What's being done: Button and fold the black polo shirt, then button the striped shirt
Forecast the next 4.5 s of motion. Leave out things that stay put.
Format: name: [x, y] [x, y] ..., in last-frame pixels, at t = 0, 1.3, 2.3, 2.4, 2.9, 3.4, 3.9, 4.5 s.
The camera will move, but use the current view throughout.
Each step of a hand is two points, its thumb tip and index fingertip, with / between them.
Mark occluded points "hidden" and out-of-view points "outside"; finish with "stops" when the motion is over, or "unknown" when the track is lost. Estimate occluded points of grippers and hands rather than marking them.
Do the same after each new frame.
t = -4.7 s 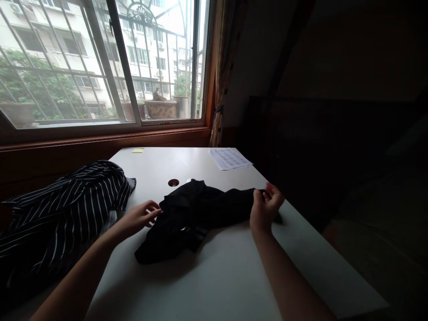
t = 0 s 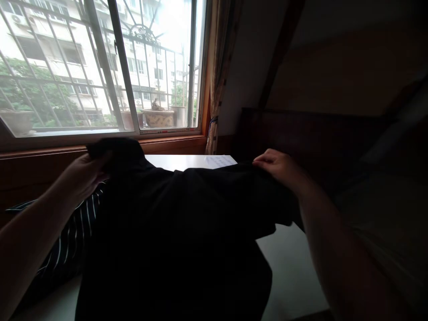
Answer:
black polo shirt: [184, 245] [193, 262] [187, 247] [187, 248] [187, 252] [188, 249] [182, 238] [187, 247]
left hand: [117, 161]/[120, 161] [148, 240]/[154, 238] [131, 226]/[133, 224] [135, 224]/[136, 225] [166, 203]/[163, 203] [173, 200]/[174, 202] [154, 178]/[156, 177] [150, 223]/[154, 214]
right hand: [252, 164]/[252, 166] [239, 225]/[235, 226] [238, 198]/[235, 195] [239, 210]/[233, 207] [246, 231]/[242, 229] [213, 200]/[209, 197] [203, 177]/[203, 168] [229, 215]/[231, 211]

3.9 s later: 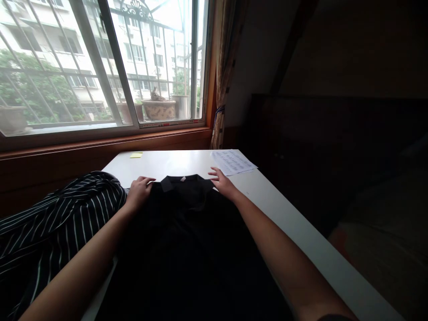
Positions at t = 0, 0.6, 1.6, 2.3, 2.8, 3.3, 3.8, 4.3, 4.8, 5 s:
black polo shirt: [187, 254] [193, 264] [194, 272] [192, 272] [193, 274] [194, 278] [199, 285] [205, 305] [208, 311] [208, 305]
left hand: [154, 183]/[156, 180] [150, 238]/[155, 225] [183, 218]/[183, 211] [178, 222]/[182, 211] [179, 224]/[182, 211] [155, 232]/[160, 217] [151, 287]/[161, 257] [127, 315]/[148, 297] [182, 269]/[192, 261] [193, 242]/[201, 231]
right hand: [211, 180]/[210, 168] [241, 225]/[244, 220] [206, 208]/[207, 193] [201, 217]/[204, 207] [203, 217]/[205, 209] [242, 220]/[237, 211] [257, 270]/[256, 251] [289, 281]/[286, 285] [237, 243]/[227, 233] [211, 237]/[204, 232]

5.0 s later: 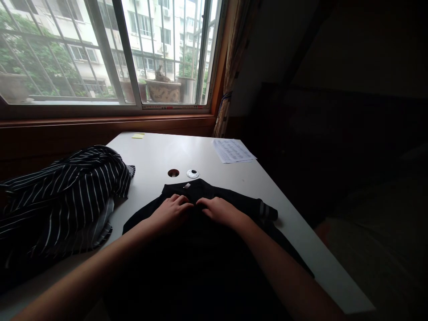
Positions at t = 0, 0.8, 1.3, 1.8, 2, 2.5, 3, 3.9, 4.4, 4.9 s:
black polo shirt: [195, 263] [197, 242] [197, 240] [197, 237] stops
left hand: [187, 215]/[195, 207] [195, 214]/[198, 207] [195, 211]/[197, 209] [194, 209]/[196, 208] [196, 208]/[195, 207] [196, 205]/[190, 203] stops
right hand: [204, 212]/[198, 207] [205, 207]/[207, 203] [207, 207]/[209, 200] [202, 207]/[205, 205] [202, 206]/[206, 202] [202, 207]/[204, 202] [201, 206]/[200, 200] stops

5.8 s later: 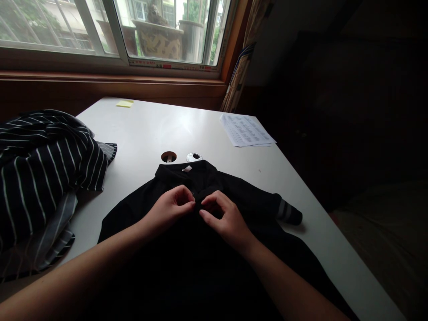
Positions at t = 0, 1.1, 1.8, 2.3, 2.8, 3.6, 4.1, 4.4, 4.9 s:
left hand: [197, 204]/[193, 203] [199, 206]/[194, 204] [197, 207]/[194, 204] [198, 203]/[191, 200] [200, 210]/[194, 201] [199, 205]/[192, 202] [198, 205]/[185, 201] [197, 205]/[184, 203] [197, 207]/[189, 206]

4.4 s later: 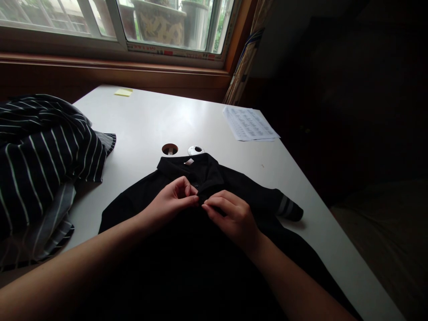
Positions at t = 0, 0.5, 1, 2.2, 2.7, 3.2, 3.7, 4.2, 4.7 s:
left hand: [200, 198]/[187, 196] [200, 200]/[191, 200] [200, 204]/[197, 202] [201, 198]/[195, 195] [200, 202]/[198, 195] [199, 193]/[197, 191] [200, 197]/[200, 193] [195, 195]/[199, 193] [188, 190]/[193, 188]
right hand: [208, 208]/[205, 208] [206, 204]/[207, 204] [207, 204]/[209, 207] [207, 202]/[207, 199] [207, 203]/[205, 200] [205, 207]/[205, 202] [204, 208]/[205, 203] [206, 206]/[207, 207] [214, 195]/[210, 196]

